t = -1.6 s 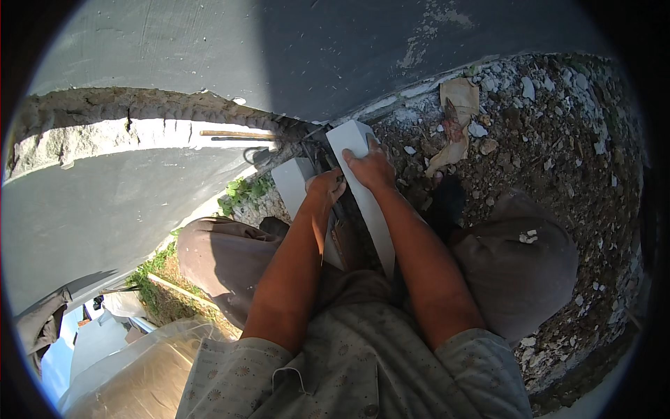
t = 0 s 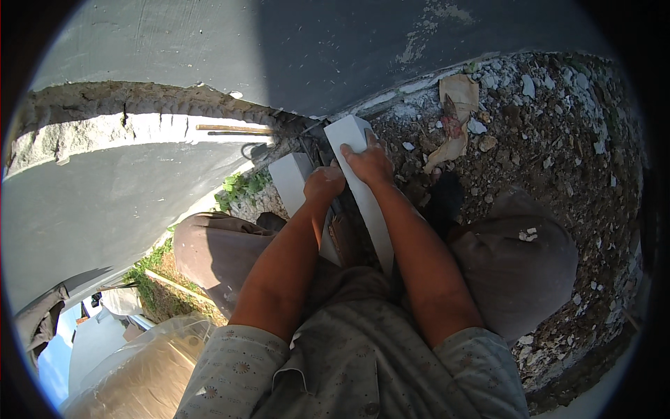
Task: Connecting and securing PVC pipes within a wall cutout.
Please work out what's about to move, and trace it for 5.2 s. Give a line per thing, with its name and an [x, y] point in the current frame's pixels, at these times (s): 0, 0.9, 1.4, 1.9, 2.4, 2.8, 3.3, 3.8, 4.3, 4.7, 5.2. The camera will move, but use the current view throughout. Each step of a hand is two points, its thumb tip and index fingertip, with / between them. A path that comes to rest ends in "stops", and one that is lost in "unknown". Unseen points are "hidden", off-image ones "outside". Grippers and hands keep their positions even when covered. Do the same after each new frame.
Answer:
left hand: [338, 167]/[328, 174] [326, 159]/[326, 157] [326, 155]/[328, 155] [330, 157]/[331, 157] [336, 178]/[332, 184] [333, 172]/[318, 167] [340, 177]/[334, 172] [328, 165]/[333, 168] [343, 169]/[341, 181] [341, 173]/[338, 181] [340, 180]/[329, 184]

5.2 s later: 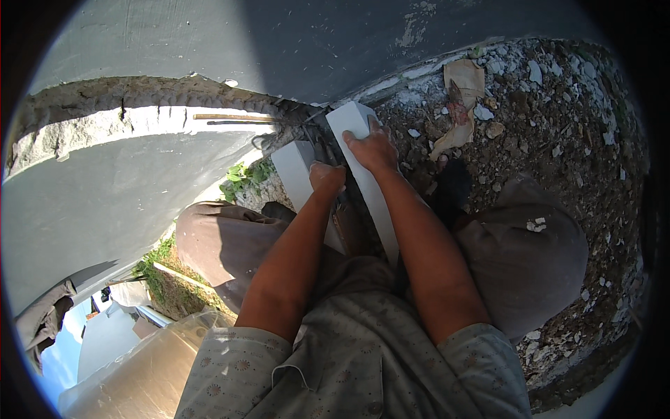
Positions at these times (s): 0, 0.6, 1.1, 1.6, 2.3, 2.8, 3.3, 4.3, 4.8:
thin metal tie wire: hidden hidden hidden [342, 161] [346, 168] [348, 174] [348, 171] hidden hidden
left hand: [344, 168]/[333, 172] [338, 163]/[326, 150] [337, 155]/[336, 171] [338, 148]/[340, 153] [347, 168]/[314, 166] [344, 164]/[344, 166] [344, 159]/[344, 159] [343, 166]/[334, 150] [341, 159]/[336, 170]

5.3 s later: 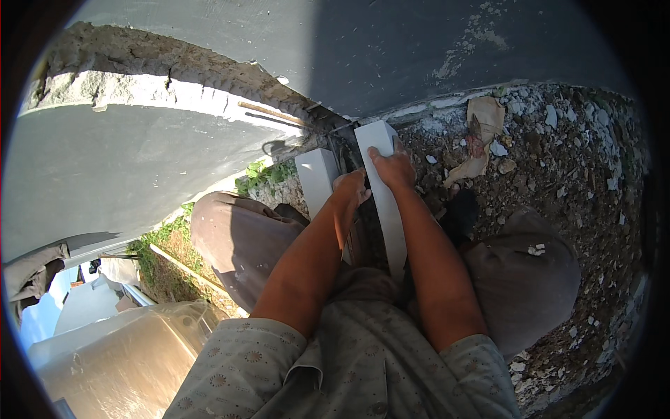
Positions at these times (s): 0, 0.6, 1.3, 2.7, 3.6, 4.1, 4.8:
left hand: [363, 169]/[364, 175] [356, 182]/[346, 173] [359, 167]/[349, 163] [354, 177]/[338, 173] [366, 178]/[350, 168] [358, 168]/[360, 175] [359, 186]/[341, 180]

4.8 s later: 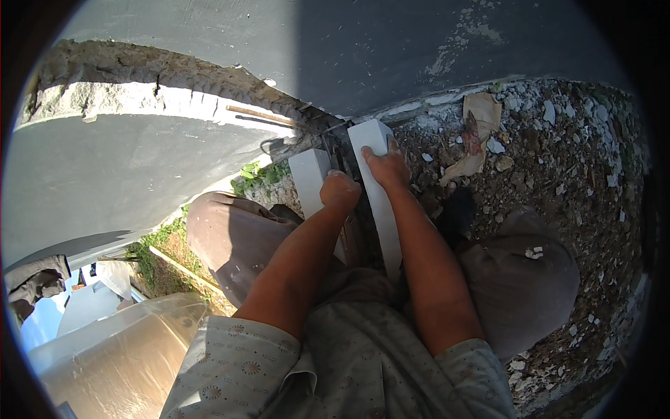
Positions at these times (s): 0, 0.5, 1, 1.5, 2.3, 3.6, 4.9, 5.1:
left hand: [354, 186]/[336, 179] [362, 179]/[341, 181] [356, 177]/[351, 178] [334, 188]/[296, 155] [332, 188]/[294, 159] [332, 190]/[291, 160] [335, 189]/[298, 159] [337, 189]/[299, 159]
right hand: [367, 151]/[394, 138] [357, 146]/[377, 119] [342, 172]/[352, 169] [344, 171]/[354, 164] [349, 170]/[358, 164] [343, 176]/[350, 173] [359, 175]/[355, 150] [358, 169]/[356, 148]

